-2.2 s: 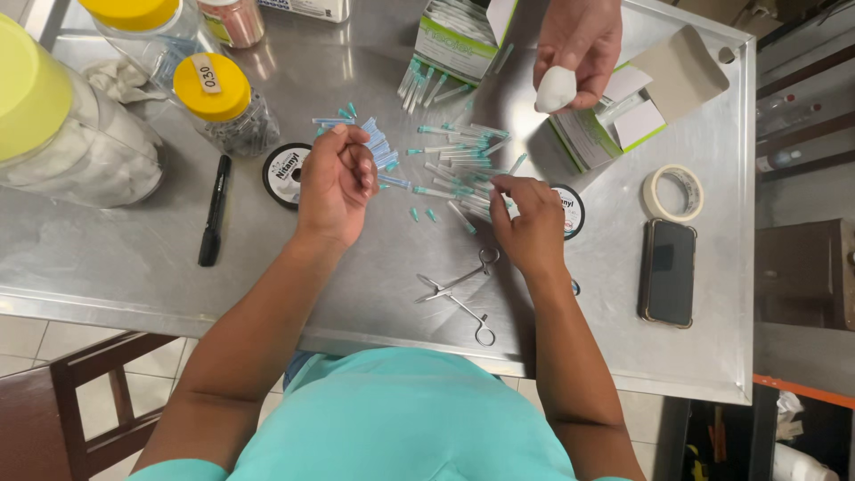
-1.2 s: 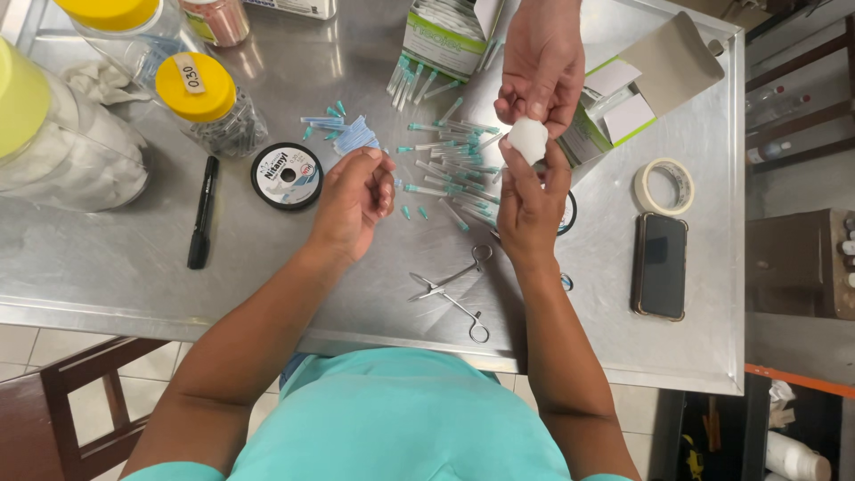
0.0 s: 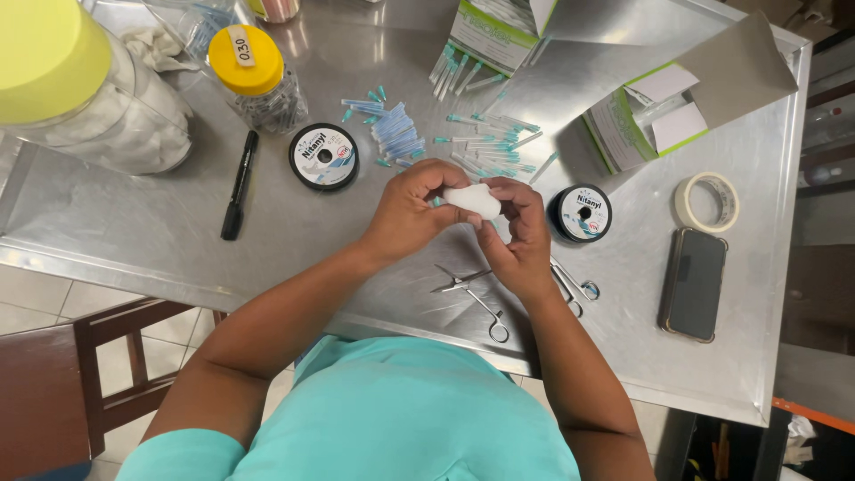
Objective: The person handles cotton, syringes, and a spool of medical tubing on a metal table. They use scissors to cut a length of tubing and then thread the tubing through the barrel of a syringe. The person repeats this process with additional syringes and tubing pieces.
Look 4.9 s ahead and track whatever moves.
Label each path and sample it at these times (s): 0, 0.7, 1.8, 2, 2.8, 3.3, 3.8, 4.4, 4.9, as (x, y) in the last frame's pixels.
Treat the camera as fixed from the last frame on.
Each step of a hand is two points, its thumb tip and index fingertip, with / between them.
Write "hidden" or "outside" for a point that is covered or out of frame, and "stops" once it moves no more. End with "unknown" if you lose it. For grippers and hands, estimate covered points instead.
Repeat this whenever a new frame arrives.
white cotton wad: (473, 202) (499, 190) (511, 194) (513, 199) (487, 192) (484, 198) (462, 199) (460, 221) (463, 205)
left hand: (482, 216)/(468, 190) (482, 212)/(473, 171) (478, 214)/(477, 188) (486, 224)/(485, 203) (479, 204)/(480, 165) (490, 227)/(488, 173) (477, 208)/(471, 156) (478, 199)/(471, 177) (476, 207)/(472, 165)
right hand: (478, 221)/(500, 196) (497, 210)/(524, 202) (490, 213)/(513, 197) (502, 209)/(519, 201) (488, 215)/(504, 200) (487, 215)/(506, 206) (500, 208)/(517, 202) (490, 219)/(501, 207) (505, 205)/(508, 199)

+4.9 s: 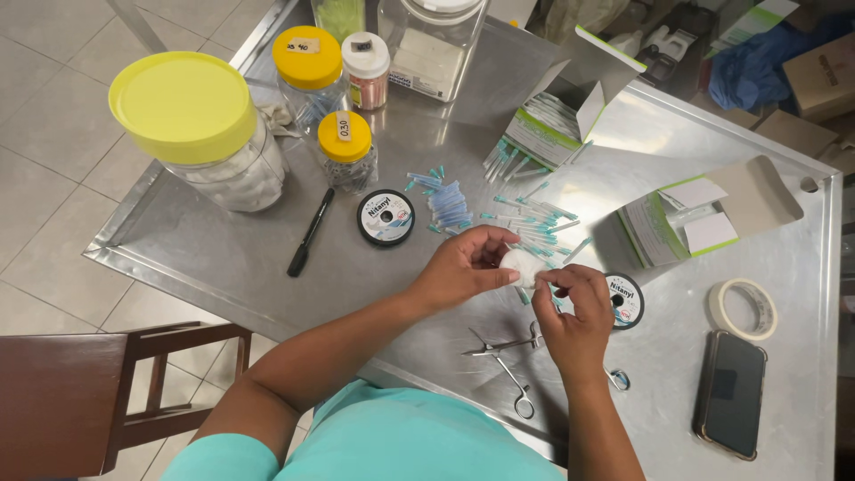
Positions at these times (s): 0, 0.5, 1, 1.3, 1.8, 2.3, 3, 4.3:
white cotton wad: (522, 267) (523, 277) (513, 295) (515, 285) (514, 285) (568, 278) (523, 302) (519, 284)
left hand: (516, 279)/(515, 242) (518, 289)/(520, 252) (508, 296)/(514, 270) (508, 289)/(511, 257) (516, 297)/(512, 257) (504, 263)/(452, 192) (519, 283)/(510, 241) (528, 304)/(527, 265)
right hand: (543, 281)/(546, 276) (540, 288)/(541, 287) (508, 313)/(524, 287) (511, 303)/(530, 279) (514, 306)/(526, 279) (559, 295)/(577, 262) (520, 306)/(549, 252) (519, 306)/(531, 271)

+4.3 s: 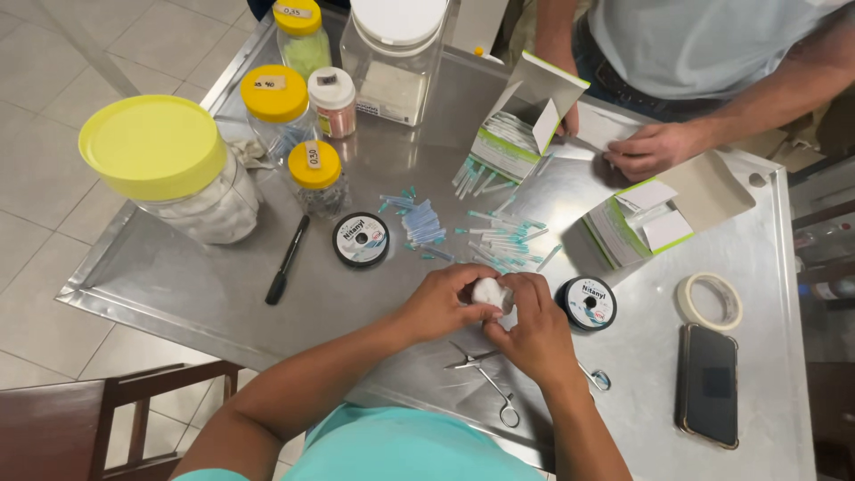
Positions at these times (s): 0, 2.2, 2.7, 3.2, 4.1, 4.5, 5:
white cotton wad: (490, 294) (232, 269) stops
black spool of blue nylon line: (588, 303) (588, 303) (588, 303) (588, 303) (579, 299) (589, 292) (548, 284)

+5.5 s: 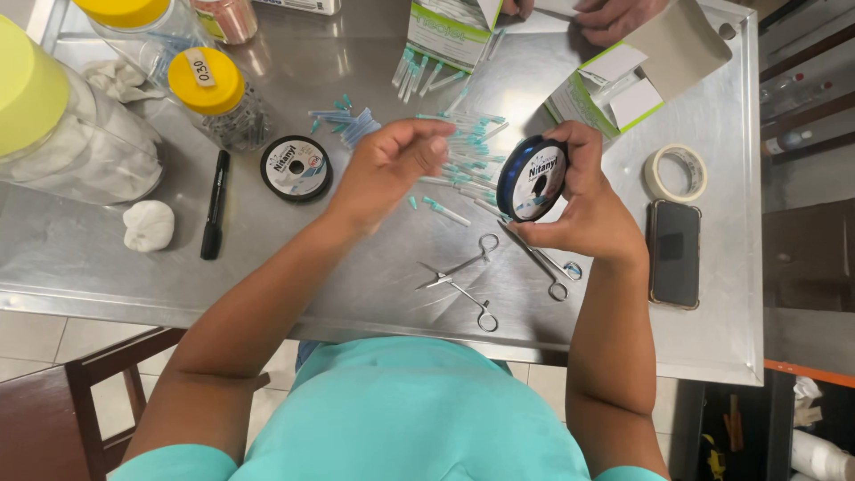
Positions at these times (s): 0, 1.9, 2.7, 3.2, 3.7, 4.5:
black spool of blue nylon line: (534, 179) (517, 324) (613, 238) (492, 250) (494, 245) (493, 256)
right hand: (517, 225)/(555, 141) (493, 250)/(481, 276) (617, 190)/(602, 195) (492, 197)/(480, 210) (486, 200)/(481, 213) (480, 219)/(473, 229)

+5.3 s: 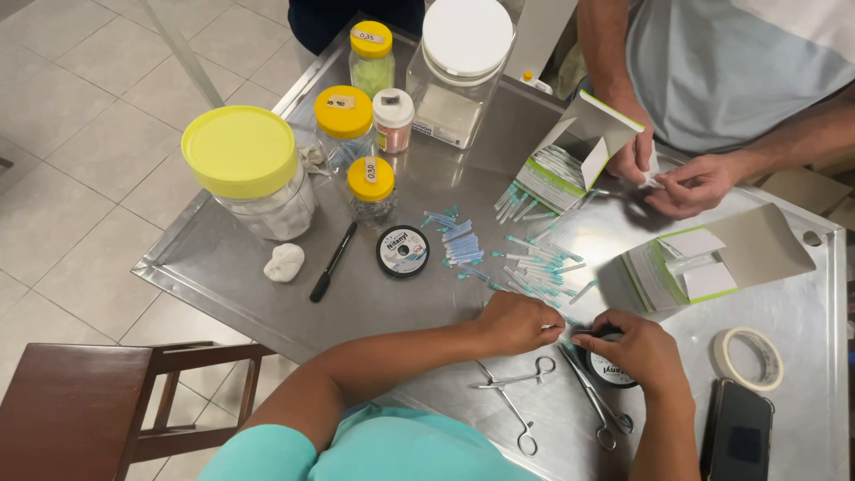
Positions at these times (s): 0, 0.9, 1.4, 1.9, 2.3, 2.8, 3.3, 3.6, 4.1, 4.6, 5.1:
black spool of blue nylon line: (612, 357) (617, 338) stops
curved steel scissors: (593, 397) (586, 387) (606, 362) (573, 316) (560, 316) (565, 334) (573, 341) (583, 361) (572, 349) (579, 358) (593, 339)
thin piece of nylon line: hidden hidden hidden hidden hidden hidden hidden hidden hidden (543, 304) (539, 254)
left hand: (555, 327)/(551, 336) (551, 319)/(546, 323) (558, 325)/(554, 326) (573, 323)/(565, 333) (565, 312)/(544, 328) (564, 306)/(562, 318) (569, 315)/(569, 328) (552, 298)/(550, 313) (541, 297)/(549, 309) (542, 287)/(550, 300) (526, 237)/(539, 249)
right hand: (573, 339)/(594, 339) (599, 414)/(601, 392) (596, 380)/(587, 376) (579, 341)/(581, 342) (563, 340)/(571, 321) (599, 364)/(574, 358) (588, 370)/(558, 358) (611, 394)/(556, 399) (583, 375)/(539, 386) (555, 379)/(554, 382) (588, 381)/(594, 370)

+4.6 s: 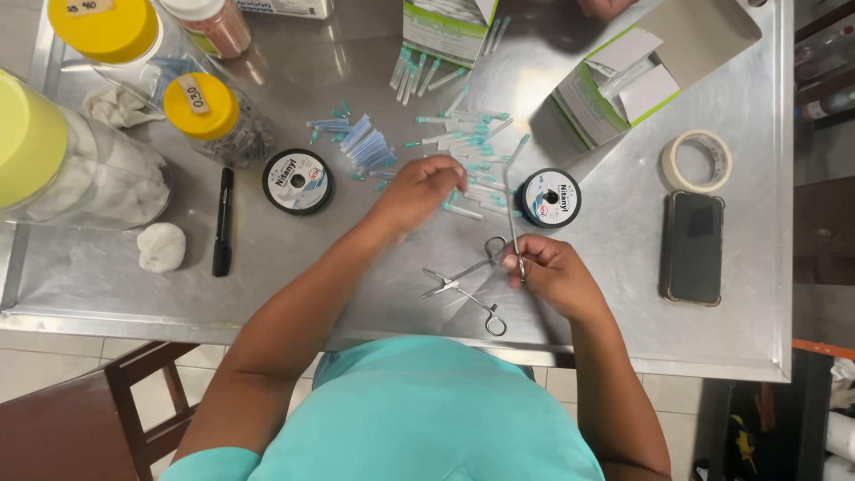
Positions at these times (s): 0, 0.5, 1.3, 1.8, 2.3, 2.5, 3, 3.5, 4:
curved steel scissors: (514, 234) (527, 205) (514, 211) (499, 219) stops
thin piece of nylon line: (465, 186) (424, 134) (485, 194) (456, 171) (458, 186) (455, 203) (462, 183) (492, 179) (450, 197)
capped needle with teal hub: hidden hidden hidden hidden hidden hidden hidden (455, 185) (433, 182)
left hand: (458, 167)/(471, 178) (398, 118)/(424, 127) (467, 194)/(496, 186) (409, 147)/(425, 152) (424, 175)/(422, 169) (446, 199)/(447, 193) (436, 191)/(435, 185) (436, 179)/(439, 175) (431, 174)/(435, 172)
right hand: (502, 257)/(503, 259) (537, 244)/(543, 231) (463, 201)/(470, 200) (503, 182)/(497, 177) (496, 202)/(498, 193) (459, 215)/(466, 182) (495, 181)/(494, 182) (502, 176)/(504, 174) (442, 198)/(454, 193)

